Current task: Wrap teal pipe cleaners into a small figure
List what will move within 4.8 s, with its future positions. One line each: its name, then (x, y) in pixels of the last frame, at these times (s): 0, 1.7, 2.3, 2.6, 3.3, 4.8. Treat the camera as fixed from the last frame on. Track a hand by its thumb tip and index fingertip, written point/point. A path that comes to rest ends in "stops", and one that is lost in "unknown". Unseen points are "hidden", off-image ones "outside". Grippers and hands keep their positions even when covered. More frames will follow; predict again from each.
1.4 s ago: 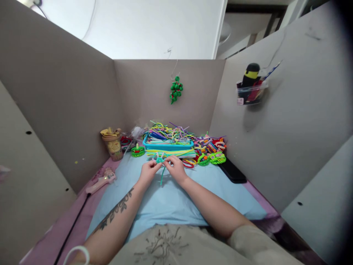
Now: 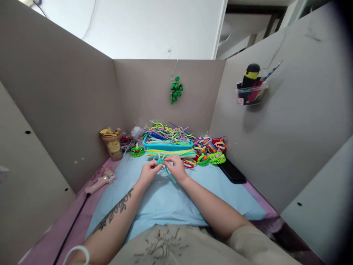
right hand: (165, 162)/(164, 163) (163, 166)/(160, 165) (166, 161)/(167, 163) (165, 162)/(167, 163) (170, 156)/(170, 160) (171, 157)/(170, 153)

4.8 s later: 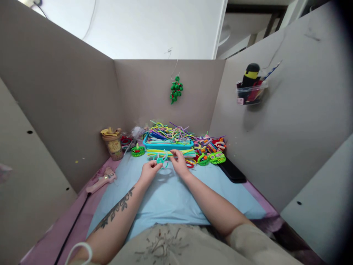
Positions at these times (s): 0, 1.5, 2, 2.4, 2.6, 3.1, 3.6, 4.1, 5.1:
left hand: (162, 164)/(155, 169) (166, 168)/(164, 172) (162, 165)/(156, 170) (162, 166)/(157, 171) (163, 166)/(158, 171) (162, 166)/(157, 171) (162, 164)/(155, 170) (157, 159)/(151, 167) (163, 164)/(157, 170)
right hand: (171, 157)/(170, 152) (173, 158)/(169, 156) (172, 157)/(170, 156) (169, 158)/(169, 158) (169, 160)/(169, 159) (167, 163)/(168, 162) (166, 165)/(167, 160) (161, 170)/(164, 168) (166, 161)/(167, 161)

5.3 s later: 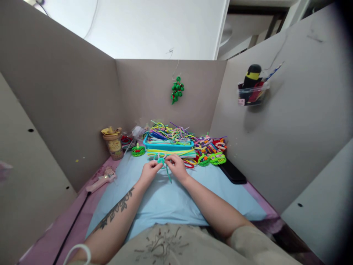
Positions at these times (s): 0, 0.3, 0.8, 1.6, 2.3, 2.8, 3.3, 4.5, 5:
teal pipe cleaner figure: (161, 160) (161, 160) (161, 160) (159, 159) (159, 160) (160, 160) (161, 161) (164, 165) (169, 157)
right hand: (166, 161)/(165, 162) (165, 162)/(164, 162) (165, 162)/(164, 162) (167, 162)/(164, 158) (165, 162)/(167, 163) (164, 162)/(165, 163) (165, 162)/(166, 162) (166, 163)/(170, 163) (172, 155)/(175, 153)

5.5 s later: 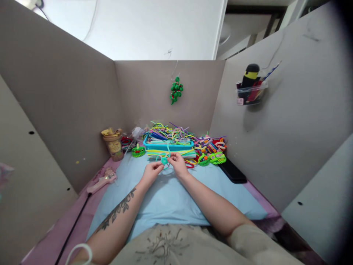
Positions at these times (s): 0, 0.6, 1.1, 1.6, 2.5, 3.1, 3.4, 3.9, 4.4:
left hand: (164, 166)/(164, 168) (165, 165)/(164, 168) (163, 163)/(162, 167) (163, 163)/(162, 167) (162, 163)/(160, 163) stops
right hand: (167, 158)/(170, 156) (167, 159)/(171, 157) (167, 160)/(166, 160) (167, 160)/(166, 159) (168, 160)/(166, 157) (171, 159)/(167, 158) (168, 160)/(164, 159) (167, 165)/(165, 163) (164, 167)/(165, 163)

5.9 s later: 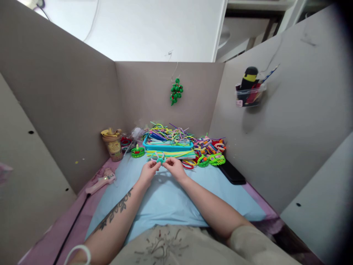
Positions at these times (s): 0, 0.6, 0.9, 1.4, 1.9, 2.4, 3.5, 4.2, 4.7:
right hand: (163, 163)/(165, 165) (165, 162)/(165, 162) (165, 162)/(165, 161) (165, 163)/(164, 163) (164, 165)/(165, 167) (161, 169)/(158, 167) (163, 164)/(163, 163) stops

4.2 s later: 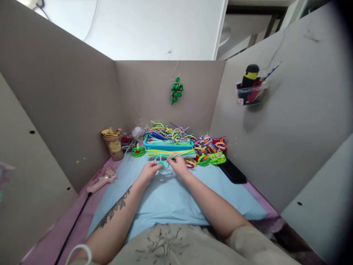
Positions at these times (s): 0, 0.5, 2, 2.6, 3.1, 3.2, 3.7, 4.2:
teal pipe cleaner figure: (161, 163) (162, 164) (161, 161) (155, 158) (158, 159) stops
left hand: (163, 165)/(161, 168) (164, 166)/(163, 169) (164, 165)/(162, 167) (158, 160)/(157, 165) (162, 162)/(161, 166) stops

